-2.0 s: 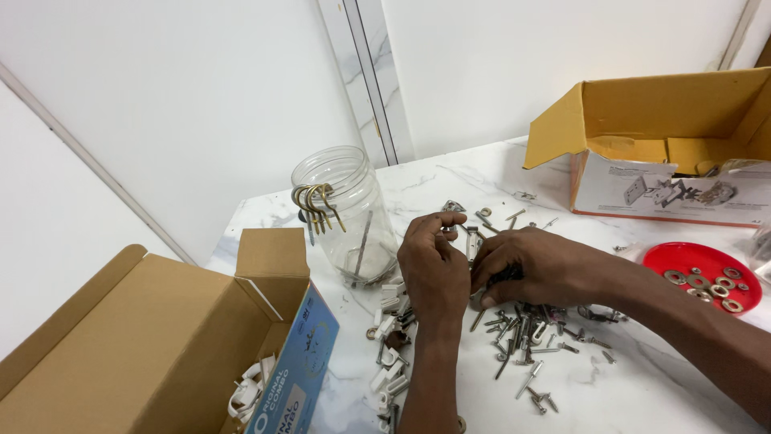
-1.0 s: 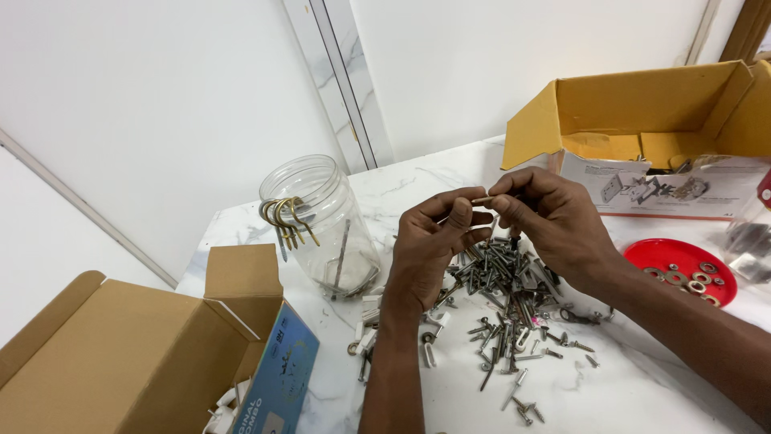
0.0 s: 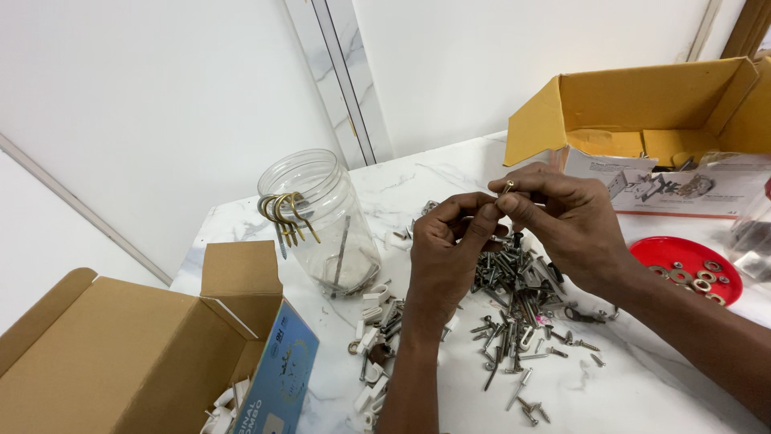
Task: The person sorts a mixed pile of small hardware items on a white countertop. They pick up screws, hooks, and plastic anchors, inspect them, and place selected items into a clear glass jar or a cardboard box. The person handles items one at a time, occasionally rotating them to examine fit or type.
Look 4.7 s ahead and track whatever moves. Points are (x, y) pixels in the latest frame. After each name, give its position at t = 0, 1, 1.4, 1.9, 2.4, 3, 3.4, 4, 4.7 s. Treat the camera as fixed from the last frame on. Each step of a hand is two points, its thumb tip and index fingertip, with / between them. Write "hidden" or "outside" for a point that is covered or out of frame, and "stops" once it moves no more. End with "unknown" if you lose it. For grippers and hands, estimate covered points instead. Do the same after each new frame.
left hand: (496, 206)/(504, 202) (504, 213)/(511, 204) (500, 212)/(509, 195) (498, 215)/(505, 200) (495, 215)/(504, 200) (489, 206)/(508, 207) (487, 204)/(499, 200) (493, 206)/(501, 197) (479, 198)/(492, 197)
right hand: (508, 204)/(495, 192) (505, 217)/(508, 206) (509, 215)/(497, 201) (504, 219)/(498, 206) (504, 219)/(502, 209) (505, 217)/(502, 203) (517, 192)/(509, 168) (533, 172)/(518, 176) (510, 200)/(500, 187)

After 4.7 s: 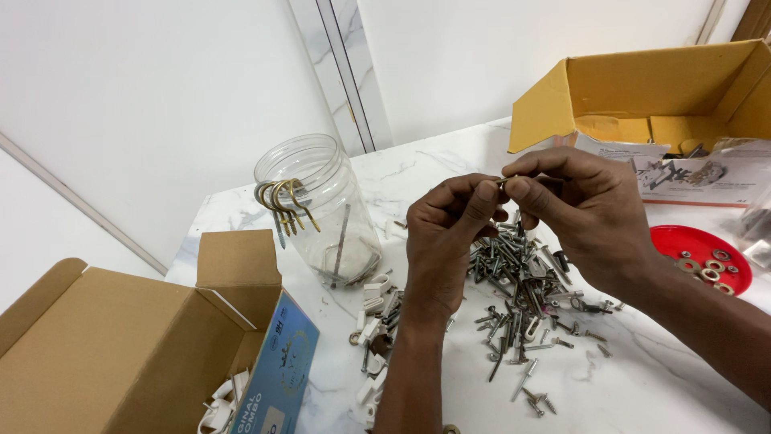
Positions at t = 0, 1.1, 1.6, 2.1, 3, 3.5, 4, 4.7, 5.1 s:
medium brass screw: (504, 182) (506, 186) (502, 186) (497, 191) (455, 183) (360, 146) (318, 147) (314, 165) hidden
left hand: (488, 188)/(500, 186) (509, 200)/(507, 192) (504, 202)/(503, 189) (494, 200)/(513, 196) (427, 191)/(451, 201) (370, 201)/(395, 175) (357, 200)/(380, 163) (360, 201)/(378, 165) (365, 198)/(381, 166)
right hand: (519, 190)/(509, 176) (514, 201)/(510, 156) (512, 206)/(512, 170) (516, 209)/(500, 191) (460, 200)/(445, 185) (361, 160)/(355, 148) (322, 164)/(321, 151) (317, 176)/(321, 171) (325, 175)/(325, 167)

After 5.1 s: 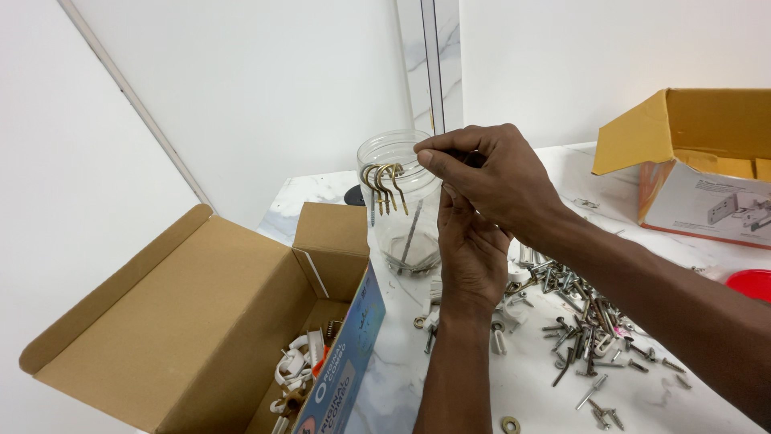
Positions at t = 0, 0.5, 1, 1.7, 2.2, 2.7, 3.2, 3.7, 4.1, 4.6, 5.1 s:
long brass wood screw: hidden hidden hidden hidden hidden hidden (542, 214) (569, 186) (582, 177) (587, 175) (581, 181)
left hand: (457, 188)/(471, 162) (482, 183)/(494, 167) (492, 187)/(510, 174) (509, 220)/(516, 188) (511, 219)/(516, 189) (517, 217)/(517, 190) (527, 198)/(527, 185) (543, 190)/(542, 181) (546, 191)/(545, 184) (551, 193)/(555, 191) (560, 197)/(574, 196)
right hand: (425, 161)/(421, 155) (459, 154)/(452, 152) (542, 172)/(538, 171) (574, 219)/(557, 209) (527, 256)/(540, 233) (547, 250)/(552, 245) (547, 223)/(549, 228) (570, 195)/(576, 159) (593, 181)/(601, 136) (593, 187)/(589, 172) (587, 196)/(586, 182)

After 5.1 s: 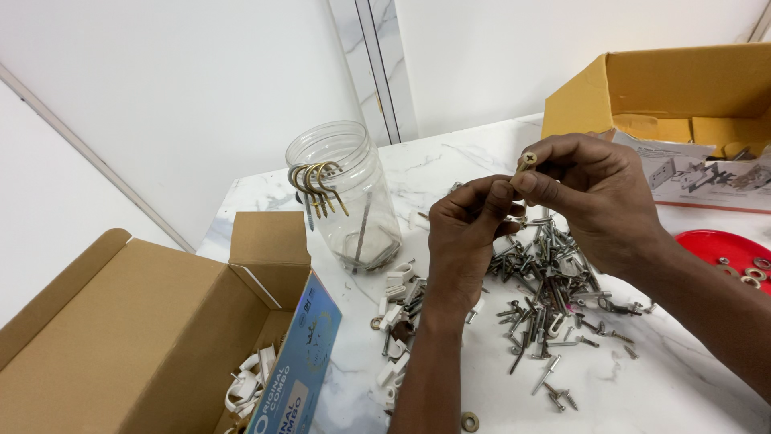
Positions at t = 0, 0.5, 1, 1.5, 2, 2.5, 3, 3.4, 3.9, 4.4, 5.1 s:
left hand: (503, 186)/(519, 182) (503, 187)/(520, 185) (512, 188)/(521, 183) (520, 192)/(521, 187) (520, 191)/(522, 187) (515, 190)/(514, 183) (514, 189)/(514, 177) (514, 190)/(508, 175) (498, 176)/(520, 196) (496, 174)/(516, 223) (519, 185)/(530, 196)
right hand: (531, 182)/(529, 167) (528, 180)/(526, 167) (526, 185)/(520, 171) (525, 182)/(522, 172) (528, 180)/(525, 167) (530, 180)/(524, 165) (538, 167)/(523, 162) (543, 156)/(527, 155) stops

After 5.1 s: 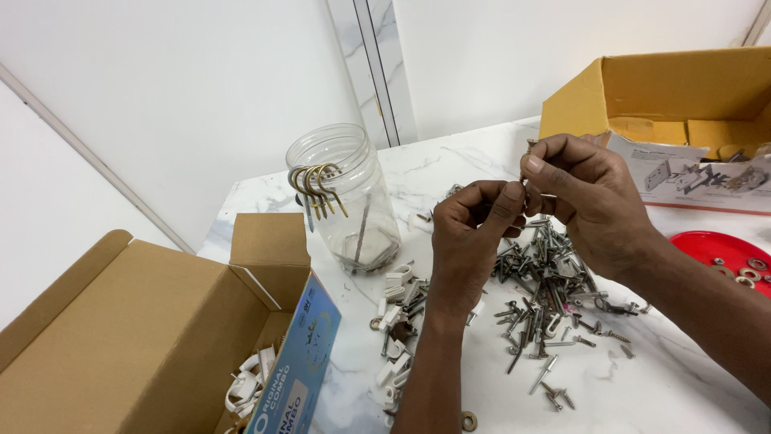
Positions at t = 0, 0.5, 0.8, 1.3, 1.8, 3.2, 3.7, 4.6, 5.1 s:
long brass wood screw: (528, 162) (517, 169) (515, 169) (508, 181) (470, 166) (350, 152) hidden hidden hidden
left hand: (516, 186)/(527, 198) (505, 187)/(529, 202) (502, 188)/(525, 203) (489, 192)/(492, 185) (454, 192)/(459, 177) (401, 193)/(408, 171) (414, 194)/(418, 175) (418, 187)/(435, 179) (430, 191)/(447, 179)
right hand: (536, 161)/(527, 166) (529, 171)/(526, 172) (525, 182)/(514, 175) (516, 194)/(506, 181) (485, 174)/(477, 160) (352, 163)/(361, 152) (367, 168)/(367, 156) (500, 171)/(497, 167) (536, 192)/(524, 185)

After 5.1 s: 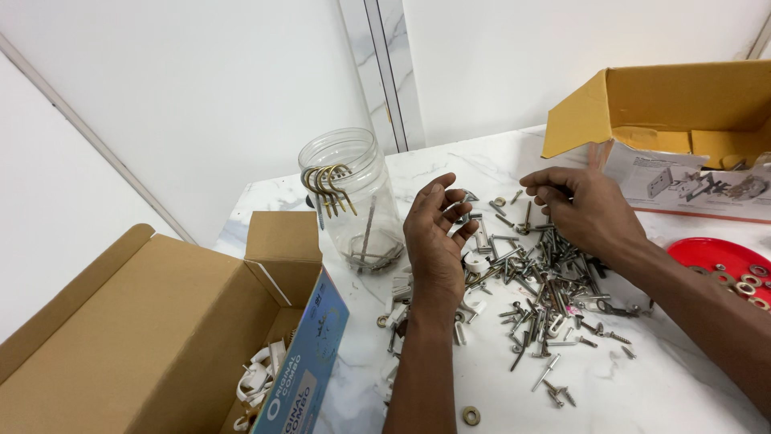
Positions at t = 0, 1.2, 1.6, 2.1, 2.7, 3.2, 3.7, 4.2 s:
short brass screw: hidden (515, 214) (508, 187) (508, 190) (507, 188) (506, 189) stops
left hand: (437, 189)/(453, 179) (457, 185)/(466, 178) (503, 192)/(504, 181) (518, 199)/(511, 182) (517, 197)/(508, 186) stops
right hand: (539, 193)/(528, 186) (522, 214)/(519, 212) (517, 193)/(510, 194) (512, 199)/(499, 199) (512, 203)/(504, 197) (512, 203)/(502, 199) (512, 206)/(501, 203) (507, 212)/(499, 203)

